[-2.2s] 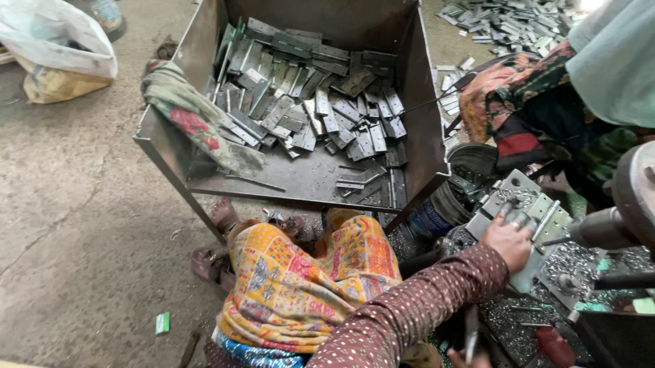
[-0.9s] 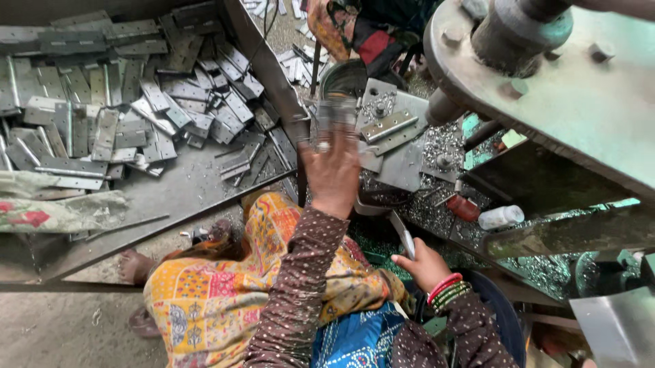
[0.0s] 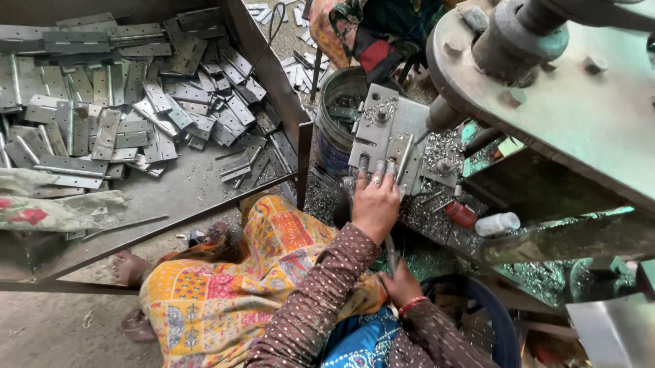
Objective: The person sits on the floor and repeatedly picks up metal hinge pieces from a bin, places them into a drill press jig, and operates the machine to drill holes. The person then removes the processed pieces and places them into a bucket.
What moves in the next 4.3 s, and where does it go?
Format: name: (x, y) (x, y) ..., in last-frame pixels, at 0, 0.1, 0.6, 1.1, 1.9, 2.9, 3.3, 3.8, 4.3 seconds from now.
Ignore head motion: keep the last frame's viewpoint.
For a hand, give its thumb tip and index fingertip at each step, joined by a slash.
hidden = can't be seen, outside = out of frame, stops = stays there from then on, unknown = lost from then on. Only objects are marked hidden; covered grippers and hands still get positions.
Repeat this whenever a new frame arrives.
metal drill press lever: (391, 252) (400, 247) (401, 244) (393, 252) (401, 245) (398, 248) (401, 252) (411, 253) (422, 254)
steel hinge: (404, 162) (407, 158) (411, 136) (410, 134) (410, 136) (409, 129) (404, 132) (408, 120) (408, 120)
left hand: (394, 189)/(392, 183) (395, 183)/(392, 179) (405, 168)/(405, 162) (403, 176)/(401, 171) (403, 169)/(400, 165) (401, 159)/(395, 166) (392, 161)/(392, 150) (233, 142)/(219, 121) (215, 160)/(210, 149)

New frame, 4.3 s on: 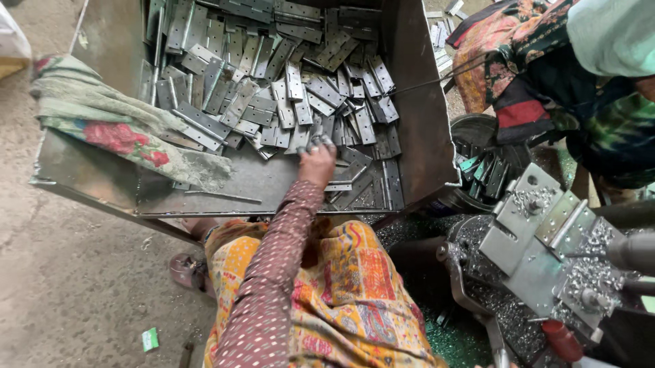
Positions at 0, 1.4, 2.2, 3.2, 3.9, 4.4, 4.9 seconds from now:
metal drill press lever: (496, 341) (475, 321) (472, 327) (462, 320) (470, 321) (478, 321) (481, 322)
steel hinge: (322, 131) (553, 254) (565, 247) (570, 227) (572, 236) stops
left hand: (324, 153)/(324, 140) (530, 274)/(533, 258) (547, 266)/(544, 247) (532, 259)/(531, 251) (538, 271)/(537, 258) (542, 270)/(538, 260) (531, 272)/(537, 260)
right hand: (477, 345)/(495, 347) (457, 339)/(477, 345) (456, 340)/(479, 341) (447, 337)/(463, 340) (452, 340)/(468, 342) (458, 345)/(474, 348) (465, 342)/(484, 339)

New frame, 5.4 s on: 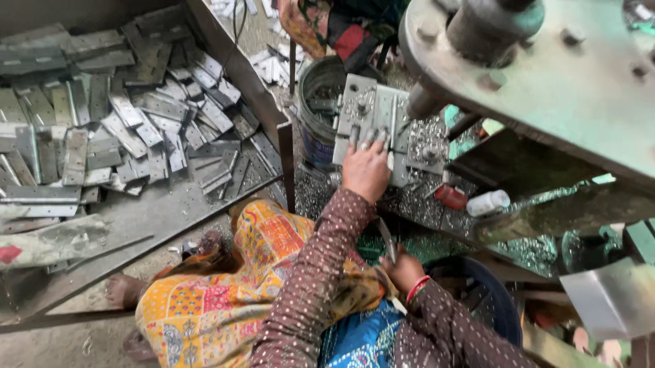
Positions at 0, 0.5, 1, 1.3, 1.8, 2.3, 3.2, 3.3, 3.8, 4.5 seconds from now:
metal drill press lever: (388, 240) (395, 239) (397, 238) (404, 232) (401, 240) (400, 235) (396, 233) (392, 247) (388, 249) (398, 233)
steel hinge: (392, 123) (399, 127) (393, 123) (397, 173) (384, 170) (397, 155) (393, 139) (394, 144) (398, 145) (396, 112)
left hand: (386, 167)/(385, 158) (385, 158)/(385, 152) (387, 164)/(386, 155) (391, 203)/(392, 188) (377, 167)/(373, 146) (394, 173)/(389, 161) (388, 164)/(386, 153) (388, 163)/(386, 153) (390, 172)/(389, 161) (392, 152)/(389, 150)
right hand: (383, 262)/(394, 257) (388, 259)/(405, 250) (392, 264)/(409, 249) (394, 253)/(411, 240) (393, 252)/(409, 240) (394, 257)/(410, 245) (390, 260)/(406, 252) (388, 261)/(402, 254) (382, 264)/(396, 252) (389, 260)/(407, 254)

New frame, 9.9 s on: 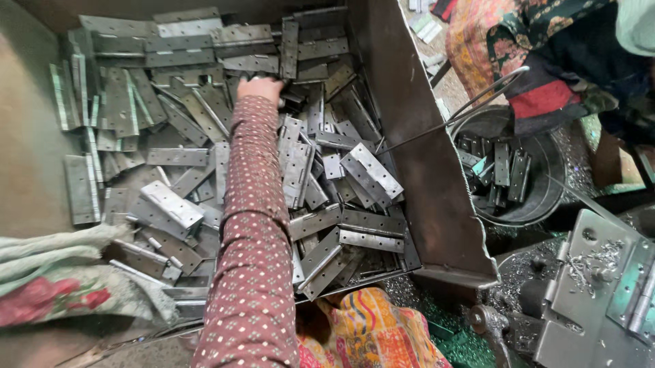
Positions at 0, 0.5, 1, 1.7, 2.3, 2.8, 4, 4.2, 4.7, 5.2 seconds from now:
metal drill press lever: (504, 356) (504, 356) (504, 356) outside outside outside outside outside outside outside
steel hinge: hidden hidden hidden hidden hidden (148, 301) outside outside outside outside
steel hinge: hidden hidden hidden (152, 287) (200, 237) (229, 277) stops
left hand: (280, 95)/(284, 83) (282, 103)/(285, 103) (281, 114)/(286, 109) (161, 290)/(143, 270) (195, 250)/(161, 234) (196, 306)/(209, 293) outside outside outside/(636, 327) (643, 363)/(628, 326)

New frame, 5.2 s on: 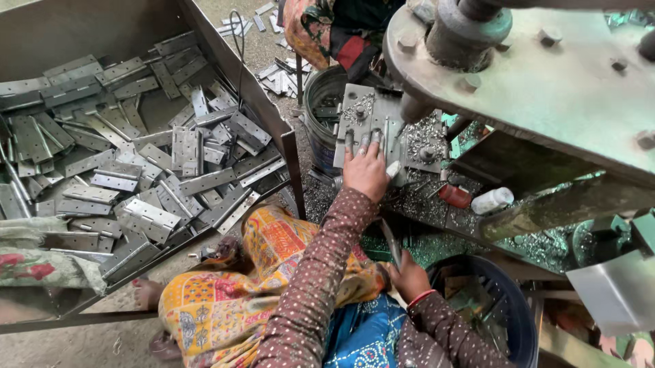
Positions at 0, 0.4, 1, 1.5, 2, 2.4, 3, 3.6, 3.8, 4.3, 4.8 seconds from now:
metal drill press lever: (392, 243) (388, 240) (397, 235) (396, 232) (403, 236) (398, 232) (394, 239) (389, 244) (397, 242) (397, 235) (390, 245)
steel hinge: (386, 141) (385, 134) (389, 133) (384, 135) (388, 158) (368, 153) (386, 158) (386, 139) (388, 143) (387, 129) (386, 119)
left hand: (388, 164)/(379, 151) (379, 162)/(379, 155) (381, 150)/(380, 147) (382, 166)/(382, 160) (408, 177)/(407, 171) (380, 173)/(361, 164) (383, 174)/(379, 163) (380, 164)/(378, 157) (379, 168)/(389, 155) (383, 158)/(382, 153) (382, 150)/(381, 152)

